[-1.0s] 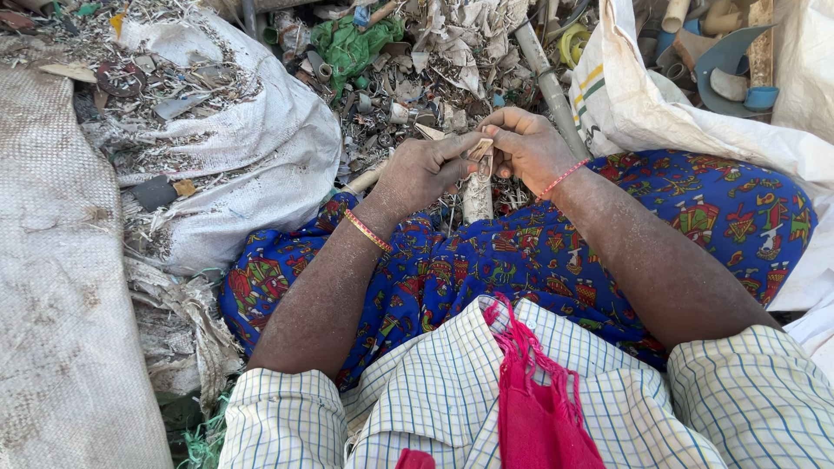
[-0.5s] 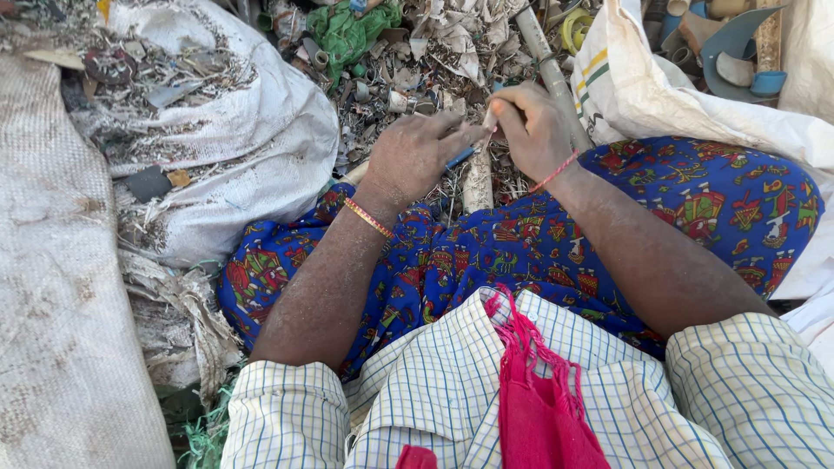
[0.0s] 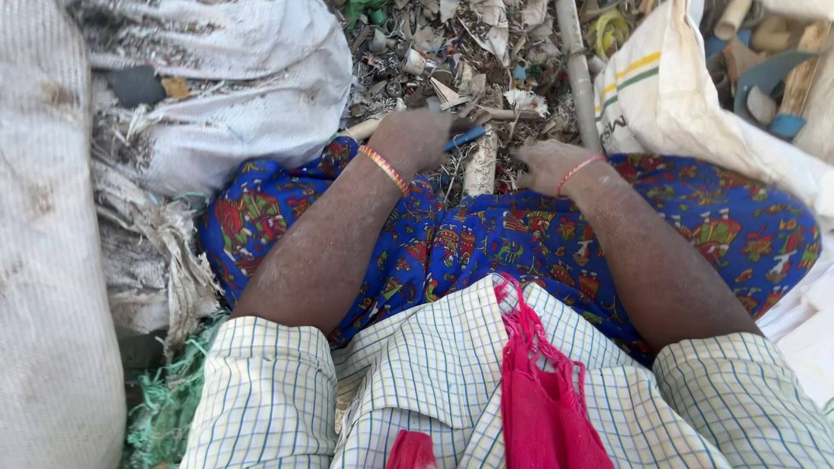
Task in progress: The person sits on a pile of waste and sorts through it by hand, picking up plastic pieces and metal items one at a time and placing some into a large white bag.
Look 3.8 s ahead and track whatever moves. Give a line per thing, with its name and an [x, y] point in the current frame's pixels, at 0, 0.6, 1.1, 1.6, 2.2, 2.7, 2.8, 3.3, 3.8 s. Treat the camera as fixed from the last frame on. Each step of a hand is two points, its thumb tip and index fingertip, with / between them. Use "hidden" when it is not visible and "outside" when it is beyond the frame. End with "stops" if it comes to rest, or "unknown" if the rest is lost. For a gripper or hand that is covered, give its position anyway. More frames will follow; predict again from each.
blue plastic pipe piece: [465, 137] [456, 130] [450, 126] [476, 84] [441, 75] [456, 70] [459, 74] [449, 82] [456, 90]
rusty metal knife: hidden hidden hidden [490, 54] outside [554, 4] [491, 67] [570, 27] [505, 95]
left hand: [446, 161]/[447, 128] [445, 132]/[438, 111] [440, 142]/[432, 113] [482, 83]/[469, 89] [462, 77]/[450, 62] [470, 59]/[448, 44] [470, 58]/[449, 47] [457, 67]/[440, 52] [468, 79]/[461, 52]
right hand: [517, 180]/[521, 160] [459, 137]/[455, 126] [471, 162]/[473, 140] [502, 120]/[518, 83] [567, 64]/[568, 63] [546, 74]/[549, 62] [543, 79]/[541, 69] [562, 62]/[559, 59] [534, 84]/[537, 73]

